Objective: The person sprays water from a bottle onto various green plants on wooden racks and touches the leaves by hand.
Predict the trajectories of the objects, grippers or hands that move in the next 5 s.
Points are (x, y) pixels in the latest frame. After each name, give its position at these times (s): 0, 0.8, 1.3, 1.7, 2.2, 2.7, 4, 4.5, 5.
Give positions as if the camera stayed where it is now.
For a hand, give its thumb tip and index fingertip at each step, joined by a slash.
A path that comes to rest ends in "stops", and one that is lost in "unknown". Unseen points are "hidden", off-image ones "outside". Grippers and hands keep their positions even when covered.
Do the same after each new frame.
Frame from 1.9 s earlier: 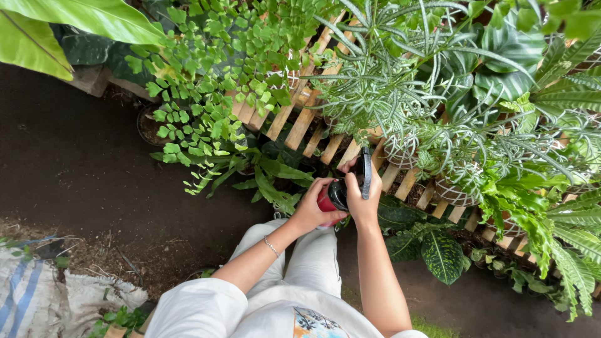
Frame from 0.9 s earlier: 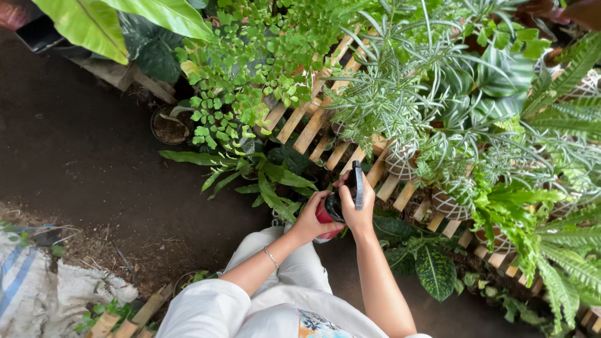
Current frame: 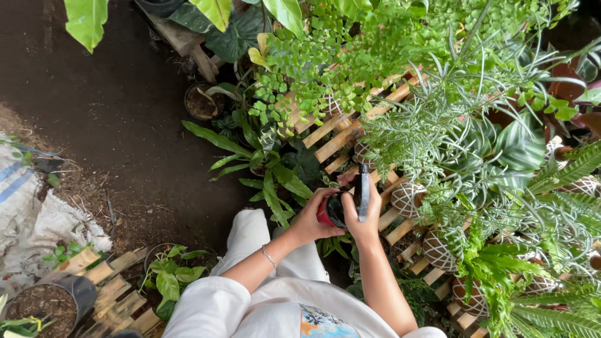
red and black spray bottle: (341, 205) (300, 184) (286, 188) (309, 194) (324, 192) (319, 182) (267, 210) (263, 207) (264, 194)
left hand: (345, 234)/(336, 190) (255, 124)/(277, 114) (276, 142)/(281, 146) (285, 158)/(287, 158) (298, 160)/(299, 160) (293, 167)/(292, 167) (277, 150)/(281, 149) (277, 150)/(281, 149) (273, 147)/(274, 142)
right hand: (347, 194)/(348, 179) (313, 166)/(318, 149) (306, 174)/(312, 159) (323, 178)/(329, 163) (342, 169)/(341, 158) (342, 163)/(343, 151) (274, 204)/(279, 190) (265, 195)/(271, 184) (267, 182)/(272, 170)

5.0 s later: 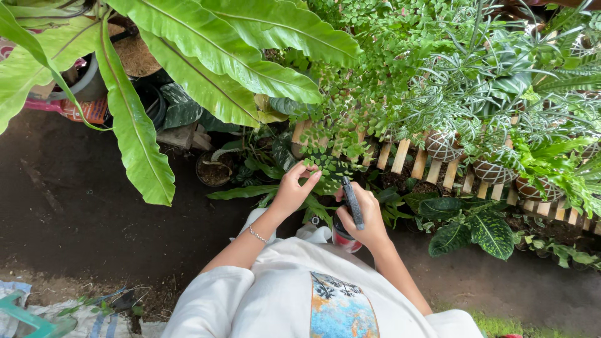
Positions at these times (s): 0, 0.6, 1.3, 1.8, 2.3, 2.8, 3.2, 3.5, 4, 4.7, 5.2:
red and black spray bottle: (348, 219) (345, 219) (345, 217) (344, 218) (362, 209) (354, 206) (352, 197) (352, 188) (353, 182) (364, 170) (372, 162)
left hand: (319, 175)/(315, 171) (324, 181)/(321, 177) (324, 179)/(327, 172) (326, 181)/(330, 172) (304, 150)/(291, 128) (321, 145)/(320, 125) (331, 150)/(337, 140) (340, 155)/(350, 147) (345, 148)/(354, 140) (297, 115)/(303, 106) (283, 113)/(302, 109)
right hand: (343, 208)/(342, 196) (339, 203)/(339, 196) (339, 205)/(337, 194) (344, 206)/(341, 196) (369, 192)/(365, 179) (359, 187)/(356, 175) (354, 175)/(354, 166) (350, 168)/(354, 156) (353, 155)/(354, 148) (374, 145)/(371, 132) (383, 142)/(383, 128)

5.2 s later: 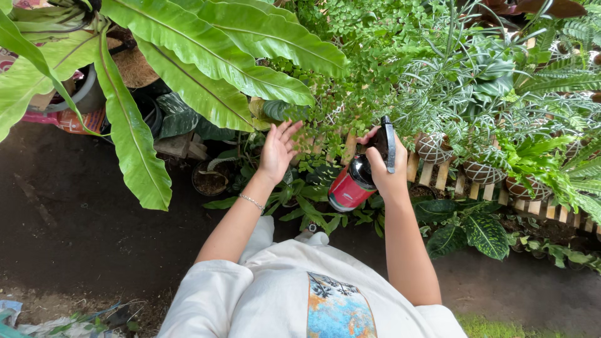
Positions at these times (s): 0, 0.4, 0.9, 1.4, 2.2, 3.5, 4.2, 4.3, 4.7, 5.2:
red and black spray bottle: (361, 171) (360, 173) (346, 170) (338, 164) (349, 184) (339, 211) (324, 218) (327, 218) (373, 184) (399, 125)
left hand: (273, 125)/(292, 120) (292, 154)/(318, 159) (266, 138)/(293, 140) (267, 159)/(285, 159) (340, 216)/(329, 172) (349, 242)/(338, 201) (322, 254)/(322, 209) (321, 253)/(325, 211) (367, 230)/(368, 185) (395, 165)/(396, 123)
right hand: (371, 151)/(370, 138) (370, 154)/(367, 141) (353, 150)/(350, 141) (347, 139)/(345, 134) (357, 171)/(355, 156) (332, 199)/(330, 186) (325, 202)/(324, 190) (330, 202)/(328, 189) (368, 167)/(369, 134) (408, 83)/(399, 71)

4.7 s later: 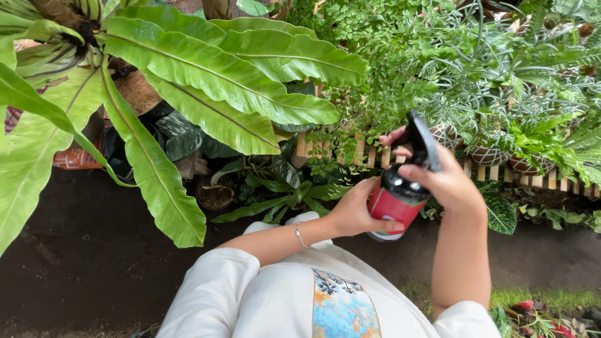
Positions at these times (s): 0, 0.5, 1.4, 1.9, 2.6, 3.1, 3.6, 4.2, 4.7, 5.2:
red and black spray bottle: (403, 186) (423, 127) (524, 5) (513, 17) (543, 1) outside outside outside outside outside
left hand: (400, 231)/(392, 187) (425, 167)/(416, 124) (409, 56)/(409, 44) (407, 66)/(397, 44) (407, 74)/(398, 51) (406, 81)/(397, 56) (408, 85)/(398, 60) (407, 87)/(398, 63) (405, 86)/(396, 61) (400, 91)/(393, 66)
right hand: (400, 171)/(397, 138) (431, 86)/(420, 75) outside (464, 9)/(465, 9) outside outside outside outside outside outside

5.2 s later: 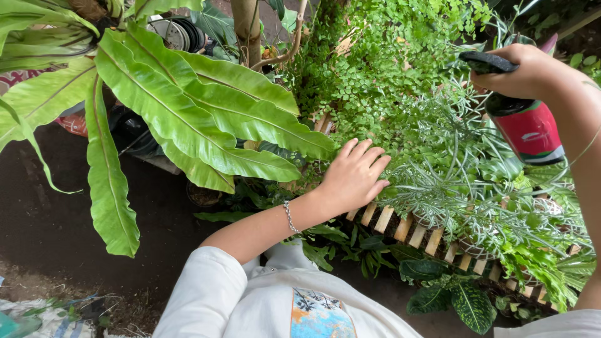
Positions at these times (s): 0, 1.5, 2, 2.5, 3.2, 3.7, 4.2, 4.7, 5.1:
red and black spray bottle: (516, 110) (570, 229) (384, 256) (342, 237) (341, 252) (329, 251) (325, 242) (311, 254) (303, 256)
left hand: (386, 185)/(386, 158) (364, 219)/(379, 203) (242, 177)/(215, 152) (270, 195)/(268, 173) (276, 204)/(272, 188) (269, 207)/(272, 208) (260, 208)/(264, 208) (259, 206)/(269, 206) (304, 275)/(311, 229)
right hand: (474, 81)/(475, 70) (564, 212)/(544, 190) (393, 242)/(377, 218) (344, 217)/(335, 203) (361, 230)/(358, 221) (343, 231)/(341, 223) (343, 231)/(342, 220) (321, 242)/(321, 228) (294, 251)/(310, 239)

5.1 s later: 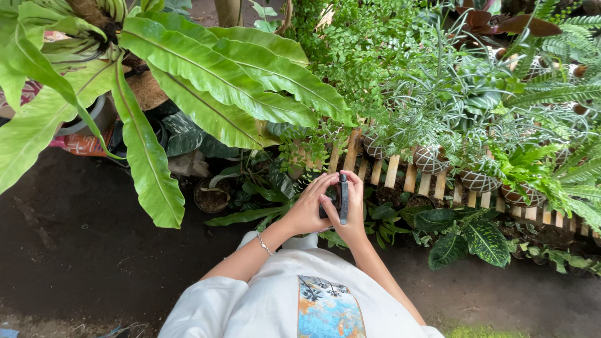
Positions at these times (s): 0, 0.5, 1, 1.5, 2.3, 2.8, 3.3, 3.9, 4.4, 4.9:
red and black spray bottle: (332, 201) (331, 203) (327, 201) (326, 208) (331, 201) (330, 197) (329, 198) (336, 193) (352, 196) (370, 180)
left hand: (337, 221)/(334, 176) (338, 210)/(332, 177) (335, 210)/(331, 180) (338, 215)/(333, 184) (339, 207)/(334, 171) (339, 201)/(338, 165) (341, 204)/(339, 166) (346, 199)/(331, 159) (365, 202)/(356, 163) (383, 188)/(369, 149)
right hand: (323, 198)/(335, 182) (329, 212)/(332, 175) (327, 204)/(334, 174) (329, 210)/(333, 182) (350, 200)/(348, 167) (343, 218)/(342, 200) (343, 204)/(342, 195) (324, 226)/(338, 199) (341, 228)/(353, 190) (371, 196)/(381, 150)

